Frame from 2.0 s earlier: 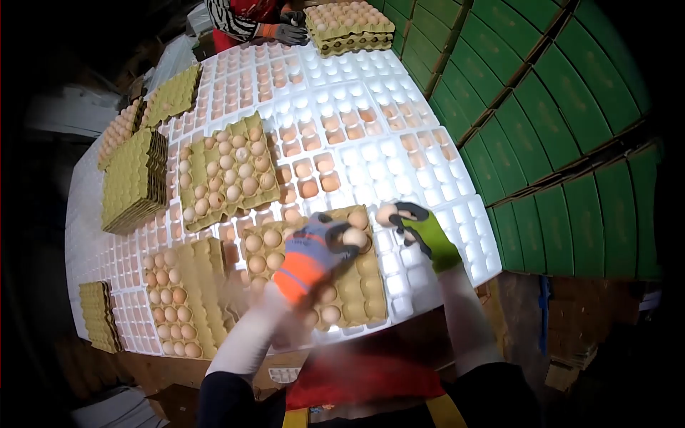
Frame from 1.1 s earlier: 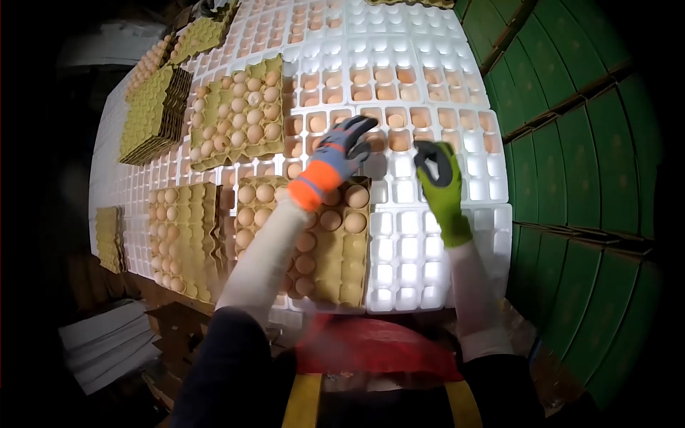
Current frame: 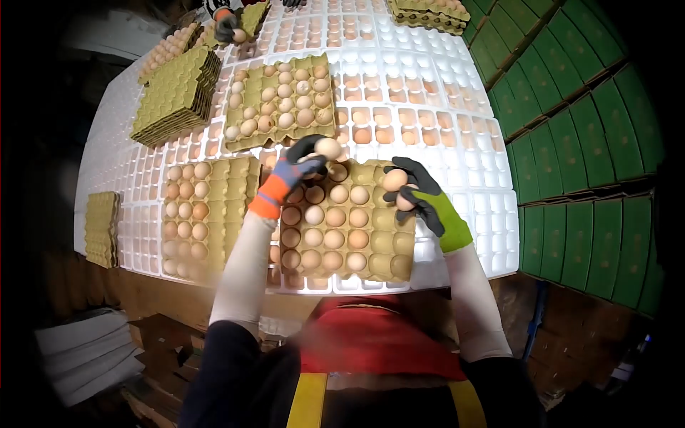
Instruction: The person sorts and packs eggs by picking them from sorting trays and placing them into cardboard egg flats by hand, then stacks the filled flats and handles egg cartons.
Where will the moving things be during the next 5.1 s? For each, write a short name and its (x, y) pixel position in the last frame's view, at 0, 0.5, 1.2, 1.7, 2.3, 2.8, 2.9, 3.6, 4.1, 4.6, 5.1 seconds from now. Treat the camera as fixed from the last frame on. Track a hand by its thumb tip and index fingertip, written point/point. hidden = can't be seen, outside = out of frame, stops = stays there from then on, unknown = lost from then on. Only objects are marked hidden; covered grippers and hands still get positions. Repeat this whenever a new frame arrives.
handful of eggs: (325, 152) (315, 168) (437, 165) hidden hidden hidden hidden hidden hidden hidden hidden
handful of eggs: (399, 188) (377, 204) (462, 175) hidden hidden hidden hidden hidden hidden hidden hidden
brown egg: (407, 174) (407, 174) (407, 174) (407, 174) (405, 176) (404, 195) stops
pale spotted egg: hidden hidden hidden hidden (337, 173) (337, 173) (337, 173) (317, 169) (247, 96) (262, 95) (262, 95)
handful of eggs: hidden hidden hidden hidden hidden hidden hidden hidden hidden (329, 221) (307, 195)
left hand: (322, 160)/(326, 143) (304, 177)/(317, 155) (432, 174)/(437, 166) (428, 127)/(424, 118) (289, 166)/(289, 154) (273, 244)/(270, 229) (276, 238)/(272, 222) (285, 229)/(280, 213) (294, 254)/(289, 237) (285, 254)/(283, 237) (266, 243)/(267, 218)
right hand: (404, 188)/(396, 166) (382, 203)/(378, 187) (463, 171)/(468, 158) (475, 150)/(473, 142) (410, 187)/(414, 161) (400, 199)/(395, 172) (371, 184)/(370, 157) (313, 181)/(317, 149) (248, 97)/(252, 84) (324, 225)/(324, 215) (312, 183)/(311, 168)

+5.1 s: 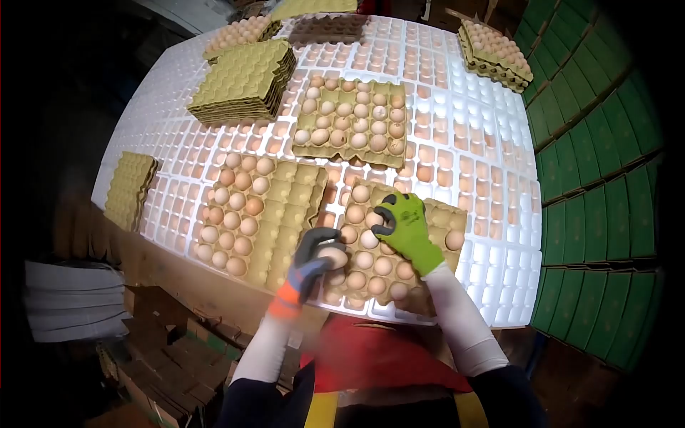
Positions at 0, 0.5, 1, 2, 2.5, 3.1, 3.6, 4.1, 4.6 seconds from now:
handful of eggs: (333, 257) (334, 233) (357, 214) (526, 214) hidden hidden hidden hidden hidden
handful of eggs: (376, 220) (360, 192) (434, 203) (532, 220) hidden hidden hidden hidden hidden
handful of eggs: hidden hidden hidden hidden hidden hidden (351, 240) (352, 255) (381, 252)
handful of eggs: hidden hidden hidden hidden hidden hidden (430, 254) (436, 257) (423, 233)
left hand: (333, 258)/(335, 234) (335, 232)/(337, 209) (349, 220)/(360, 205) (531, 215)/(530, 199) (542, 234)/(551, 219) (398, 243)/(398, 223) (351, 250)/(351, 225) (353, 256)/(359, 240) (382, 269)/(386, 251)
right hand: (385, 210)/(383, 195) (362, 195)/(360, 175) (400, 219)/(401, 211) (531, 218)/(535, 205) (547, 273)/(552, 266) (475, 262)/(477, 249) (432, 264)/(435, 243) (434, 263)/(429, 243) (419, 236)/(417, 222)

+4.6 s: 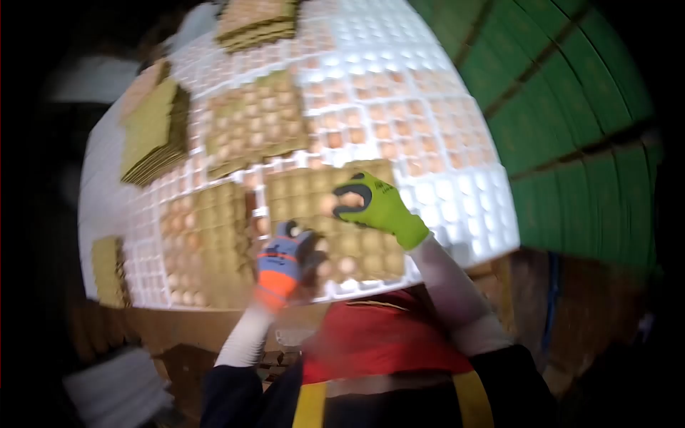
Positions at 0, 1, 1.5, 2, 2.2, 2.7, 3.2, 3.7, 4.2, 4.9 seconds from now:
cardboard egg flat: (332, 225) (332, 225) (332, 225) (332, 225) (332, 225) (332, 225) (332, 225) (332, 225) (337, 221) (301, 225)
brown egg: (386, 192) (386, 192) (386, 192) (386, 192) (386, 192) (386, 192) (386, 192) (386, 192) (386, 192) (352, 189)
handful of eggs: (305, 238) (488, 191) hidden hidden hidden hidden hidden hidden hidden hidden
handful of eggs: (340, 201) (488, 177) hidden hidden hidden hidden hidden hidden hidden hidden
handful of eggs: hidden hidden (294, 273) (303, 270) (302, 271) (395, 252) (477, 230) hidden hidden hidden
handful of eggs: hidden (347, 266) (347, 266) (346, 262) (355, 254) (415, 262) (498, 231) hidden hidden hidden
left hand: (313, 253)/(310, 234) (485, 199)/(490, 185) (493, 228)/(501, 217) (300, 283)/(293, 263) (302, 284)/(291, 264) (286, 285)/(285, 264) (477, 237)/(484, 217) (486, 257)/(497, 234) (287, 268)/(271, 252) (236, 285)/(213, 270)
right hand: (336, 207)/(331, 193) (493, 171)/(493, 158) (527, 199)/(525, 189) (353, 269)/(348, 252) (344, 274)/(340, 249) (427, 262)/(416, 257) (509, 238)/(515, 230) (505, 228)/(506, 217) (397, 215)/(401, 191) (370, 217)/(375, 188)

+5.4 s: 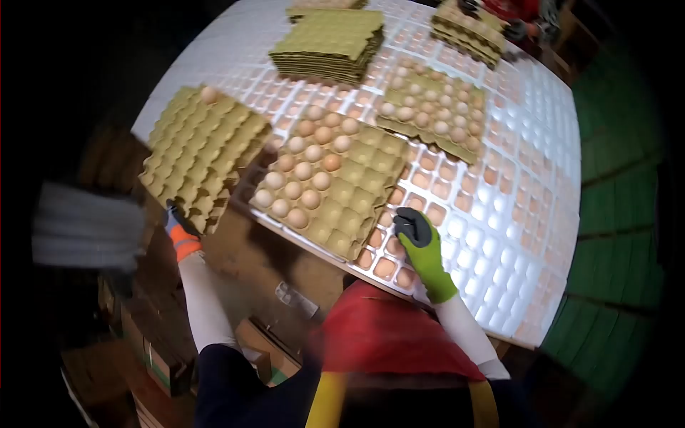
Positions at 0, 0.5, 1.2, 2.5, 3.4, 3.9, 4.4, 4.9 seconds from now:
cardboard egg flat: (203, 155) (234, 147) stops
brown egg: (210, 94) (235, 106) stops
handful of eggs: hidden (281, 207) (255, 184) (460, 228) hidden hidden hidden hidden
handful of eggs: hidden (296, 212) (299, 192) (477, 238) hidden hidden hidden hidden
handful of eggs: hidden hidden hidden hidden (320, 150) (309, 151) (324, 129) (327, 108)
handful of eggs: hidden hidden hidden hidden (335, 159) (328, 154) (361, 131) (350, 120)
left hand: (165, 202)/(174, 197) (244, 179)/(241, 163) (259, 195)/(267, 174) (456, 235)/(466, 223) (468, 213)/(480, 193) (305, 157)/(310, 142) (318, 137)/(325, 130) (326, 115)/(333, 96)
right hand: (398, 230)/(400, 212) (366, 228)/(368, 215) (304, 208)/(311, 185) (474, 245)/(487, 235) (494, 218)/(496, 206) (326, 159)/(335, 144) (358, 131)/(365, 126) (351, 126)/(358, 118)

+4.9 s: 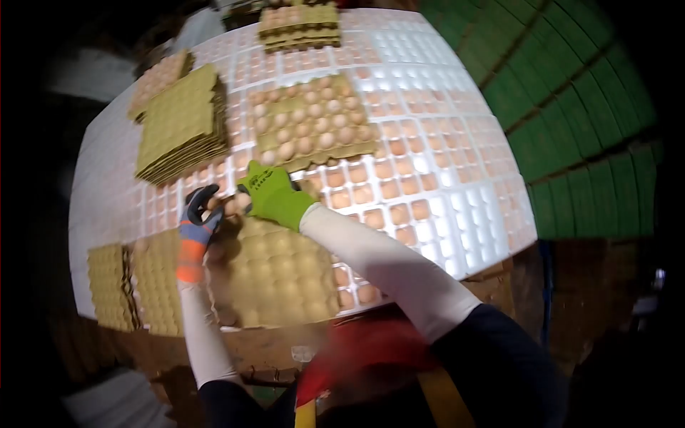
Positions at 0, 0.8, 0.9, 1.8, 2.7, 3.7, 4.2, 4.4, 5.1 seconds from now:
handful of eggs: (216, 203) (420, 176) (437, 175) hidden hidden hidden hidden hidden hidden
handful of eggs: (243, 200) (467, 198) (470, 199) (461, 207) hidden hidden hidden hidden hidden
handful of eggs: hidden hidden hidden (221, 303) (199, 311) (197, 304) (315, 275) (433, 239) hidden
handful of eggs: hidden hidden hidden (213, 255) (220, 231) (204, 212) (412, 227) (481, 199) hidden
left hand: (220, 210)/(214, 187) (426, 169)/(426, 158) (439, 179)/(440, 168) (235, 318)/(214, 310) (201, 310)/(188, 293) (191, 308)/(193, 292) (309, 285)/(300, 259) (435, 247)/(429, 223) (491, 243)/(494, 229)
right hand: (248, 205)/(249, 192) (462, 199)/(464, 183) (469, 199)/(470, 184) (462, 208)/(462, 197) (231, 245)/(215, 221) (206, 221)/(199, 201) (415, 234)/(411, 220) (480, 205)/(486, 191) (510, 206)/(505, 200)

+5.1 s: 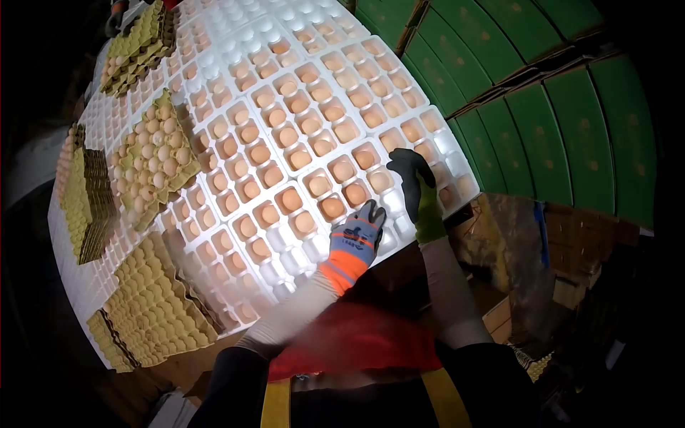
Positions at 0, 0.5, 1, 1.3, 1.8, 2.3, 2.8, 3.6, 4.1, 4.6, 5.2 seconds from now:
cardboard egg flat: (161, 300) (161, 300) (161, 299) (127, 331) (97, 351) (106, 346) stops
handful of eggs: hidden hidden hidden hidden hidden hidden (166, 335) (174, 314) (268, 240) hidden hidden
handful of eggs: hidden hidden hidden hidden hidden (187, 330) (190, 329) (244, 296) (314, 252) hidden hidden
brown egg: hidden hidden hidden hidden hidden (184, 286) (184, 286) (184, 286) (184, 286) (184, 286) (174, 275)
left hand: (381, 231)/(382, 209) (353, 242)/(359, 217) (156, 332)/(147, 332) (138, 380)/(134, 396) (119, 375)/(122, 382) (151, 342)/(142, 334) (171, 337)/(162, 323) (179, 324)/(167, 309) (283, 255)/(281, 240) (274, 292)/(263, 276) (158, 312)/(141, 298)
right hand: (403, 171)/(392, 163) (408, 168)/(404, 151) (191, 317)/(179, 285) (142, 337)/(131, 312) (147, 353)/(129, 334) (194, 334)/(183, 322) (199, 335)/(183, 326) (245, 304)/(248, 287) (314, 257)/(306, 240) (305, 269)/(296, 265) (165, 296)/(152, 274)

